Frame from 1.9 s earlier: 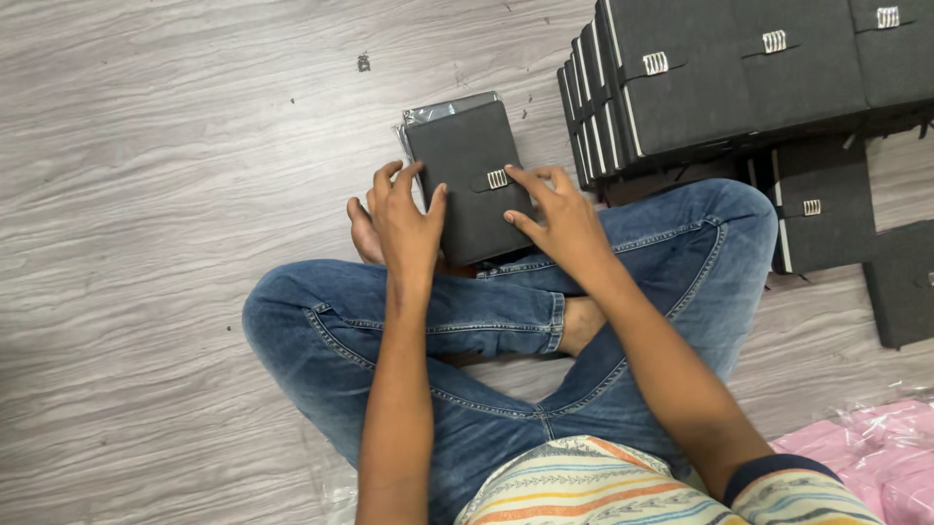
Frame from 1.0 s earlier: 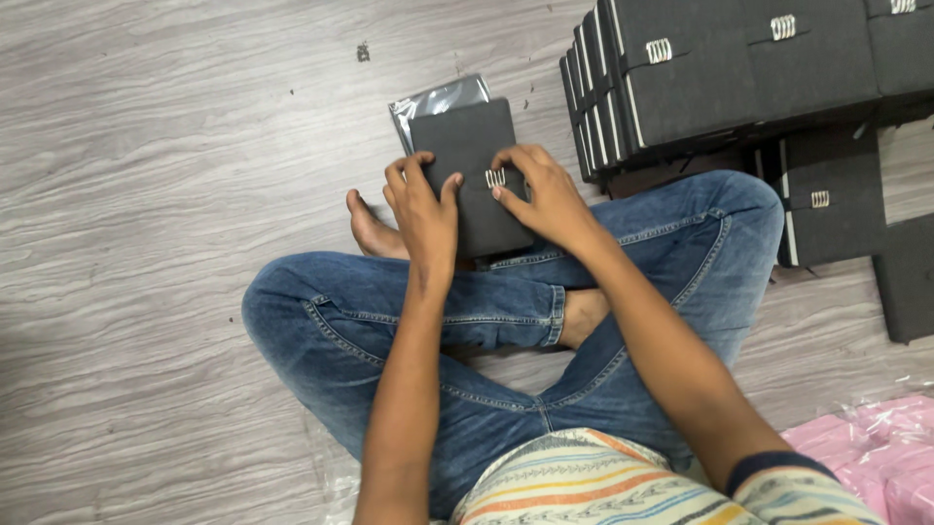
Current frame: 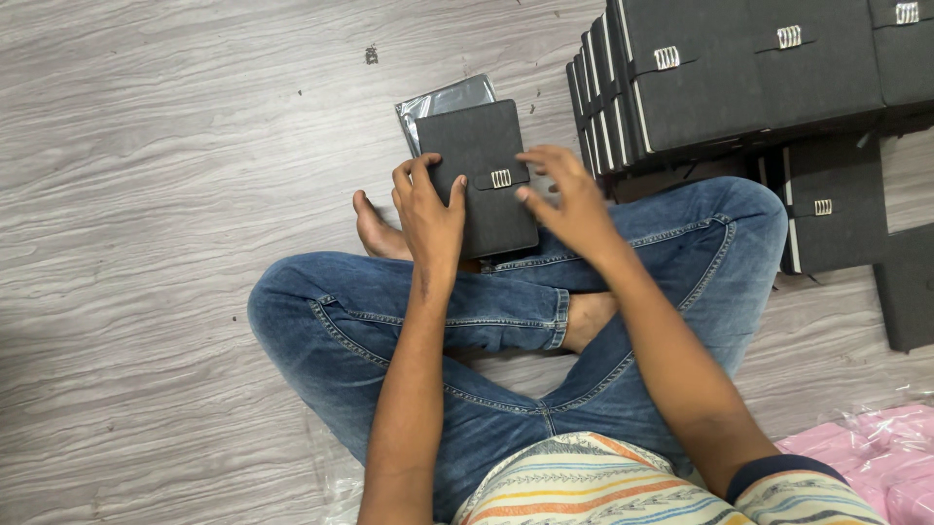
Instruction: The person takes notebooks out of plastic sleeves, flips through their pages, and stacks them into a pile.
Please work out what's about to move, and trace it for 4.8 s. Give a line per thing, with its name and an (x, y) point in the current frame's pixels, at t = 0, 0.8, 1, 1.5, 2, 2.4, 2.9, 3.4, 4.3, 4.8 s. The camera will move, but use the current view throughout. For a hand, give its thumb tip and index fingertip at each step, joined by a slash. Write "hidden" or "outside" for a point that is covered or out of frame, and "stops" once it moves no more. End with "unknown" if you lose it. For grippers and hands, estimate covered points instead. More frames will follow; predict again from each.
black notebook with metal clasp: (477, 179) (473, 173) (485, 165) (458, 172) (477, 173) (503, 191) (514, 225) (574, 260) (500, 205) (500, 205)
left hand: (463, 182)/(435, 157) (466, 178)/(431, 153) (494, 188)/(454, 147) (462, 195)/(421, 131) (444, 195)/(408, 125) (461, 216)/(423, 150) (493, 255)/(459, 196) (573, 336)/(566, 290) (416, 366)/(414, 333) (344, 338)/(339, 326)
right hand: (517, 194)/(519, 154) (559, 147)/(544, 143) (575, 151)/(554, 141) (518, 170)/(497, 157) (572, 152)/(558, 145) (583, 177)/(577, 166) (591, 218)/(576, 216) (592, 279)/(586, 266) (630, 335)/(627, 301) (671, 308)/(672, 276)

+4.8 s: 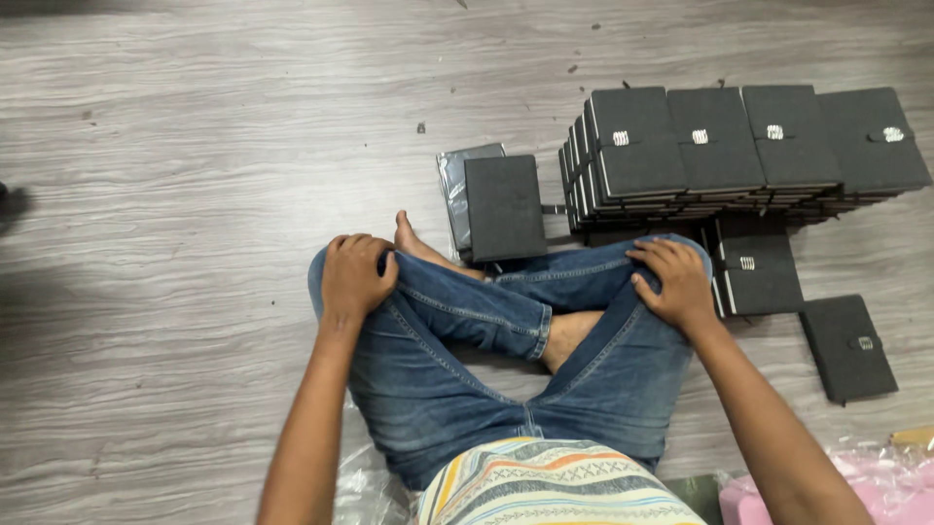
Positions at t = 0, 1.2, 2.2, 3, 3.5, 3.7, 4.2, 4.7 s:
black notebook with metal clasp: (504, 207) (504, 207) (504, 207) (486, 201) (481, 200) (478, 210) (491, 207) (492, 198)
left hand: (391, 257)/(388, 252) (396, 254)/(391, 252) (388, 226)/(381, 228) (446, 151)/(439, 147) (423, 167)/(426, 177) (431, 174)/(449, 189) (467, 172)/(446, 184) (490, 206)/(451, 168)
right hand: (633, 279)/(631, 254) (652, 276)/(652, 249) (645, 267)/(644, 239) (508, 203)/(517, 183) (516, 188)/(533, 165) (518, 195)/(520, 192) (523, 201)/(543, 187) (521, 195)/(537, 183)

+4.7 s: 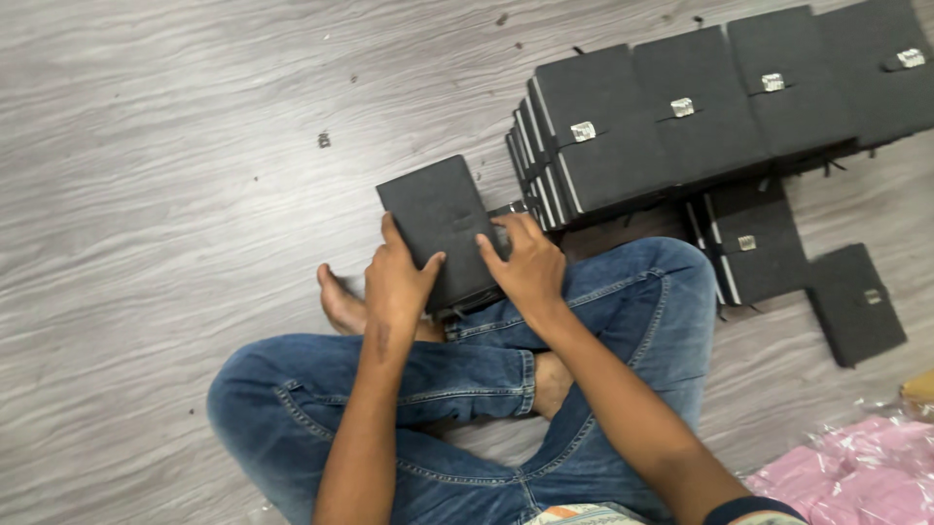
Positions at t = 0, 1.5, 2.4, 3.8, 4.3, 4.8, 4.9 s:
black notebook with metal clasp: (441, 233) (455, 239) (484, 268) (465, 251) (494, 270) (475, 263) (457, 259)
left hand: (442, 257)/(380, 213) (445, 236)/(415, 210) (432, 297)/(452, 263) (445, 277)/(435, 250) (437, 291)/(444, 255) (449, 285)/(456, 248) (448, 278)/(448, 244)
right hand: (479, 240)/(496, 218) (488, 256)/(499, 228) (502, 257)/(518, 233) (509, 254)/(505, 223) (505, 259)/(512, 232) (499, 245)/(503, 213) (495, 245)/(516, 200)

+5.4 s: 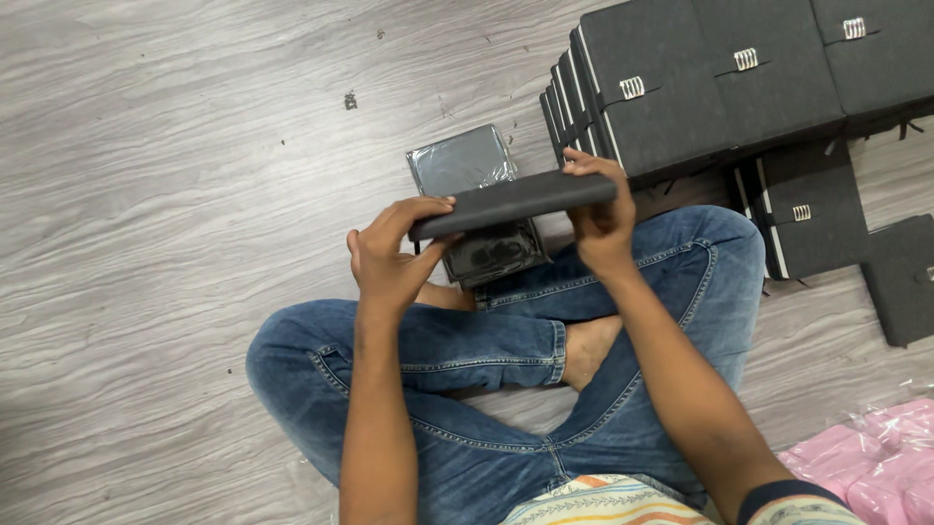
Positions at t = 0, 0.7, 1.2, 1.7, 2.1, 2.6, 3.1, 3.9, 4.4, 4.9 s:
black notebook with metal clasp: (512, 204) (526, 230) (496, 196) (491, 183) (475, 199) (470, 199) (476, 209) stops
left hand: (456, 237)/(446, 210) (479, 248)/(483, 213) (461, 228)/(425, 200) (419, 200)/(372, 171) (450, 199)/(428, 166) (444, 196)/(414, 194) (456, 206)/(428, 196) (469, 212)/(418, 197) stops
right hand: (566, 192)/(580, 172) (546, 213)/(550, 191) (552, 197)/(561, 177) (554, 204)/(575, 167) (510, 252)/(524, 236) (504, 221)/(521, 178) (504, 225)/(525, 179) (502, 225)/(524, 180) (500, 227)/(503, 185) (498, 229)/(507, 194)

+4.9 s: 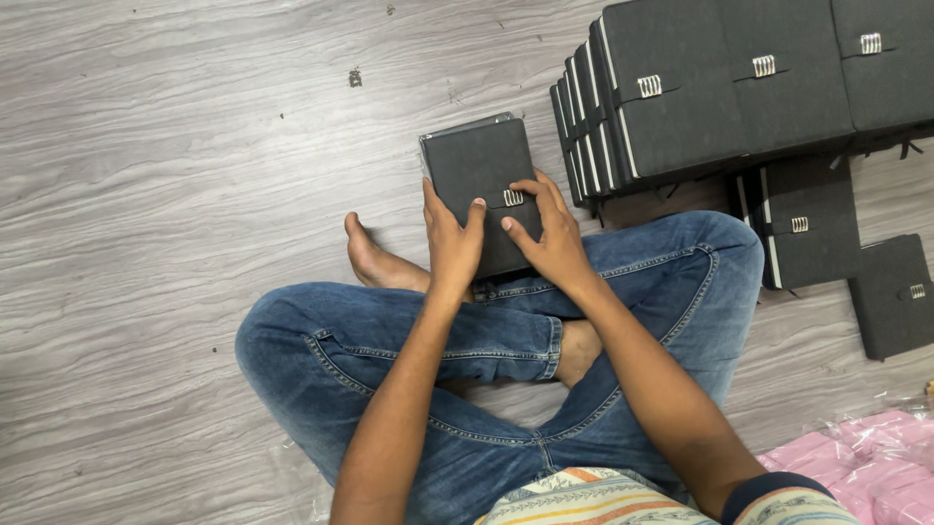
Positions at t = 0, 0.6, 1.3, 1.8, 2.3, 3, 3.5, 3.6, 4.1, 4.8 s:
black notebook with metal clasp: (483, 198) (485, 200) (503, 195) (499, 202) (473, 204) (455, 203) (465, 205) (462, 206) (457, 197) (479, 198)
left hand: (479, 202)/(423, 179) (482, 198)/(423, 173) (490, 209)/(456, 164) (506, 210)/(463, 151) (419, 205)/(375, 141) (493, 212)/(465, 148) (509, 254)/(452, 147) (500, 239)/(449, 141) (507, 223)/(476, 151) (439, 197)/(430, 192)
right hand: (504, 221)/(515, 185) (513, 215)/(536, 191) (578, 181)/(554, 176) (569, 182)/(548, 175) (582, 173)/(583, 163) (507, 211)/(513, 202) (516, 206)/(520, 193) (531, 205)/(529, 186) (529, 247)/(530, 215) (580, 212)/(597, 181)

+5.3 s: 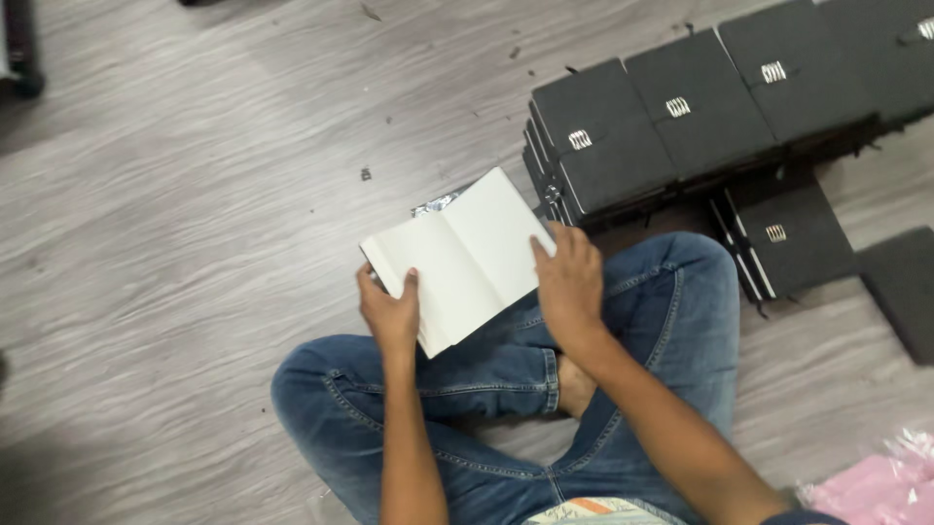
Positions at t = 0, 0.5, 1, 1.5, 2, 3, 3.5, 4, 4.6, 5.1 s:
black notebook with metal clasp: (463, 260) (476, 246) (443, 259) (446, 258) (447, 259) (444, 263) (443, 264) (442, 264) (443, 262) (457, 250)
left hand: (413, 271)/(379, 262) (444, 231)/(410, 208) (408, 274)/(356, 220) (461, 261)/(445, 222) (441, 244)/(440, 238) (439, 252)/(445, 251) (439, 254)/(446, 248) (436, 257)/(446, 248) (429, 267)/(438, 240) (465, 288)/(475, 252)
right hand: (538, 262)/(534, 234) (524, 238)/(505, 243) (530, 241)/(504, 246) (499, 263)/(489, 237) (456, 301)/(453, 239) (520, 233)/(498, 230) (518, 234)/(497, 231) (519, 233)/(498, 230) (521, 233)/(501, 230) (539, 229)/(512, 223)

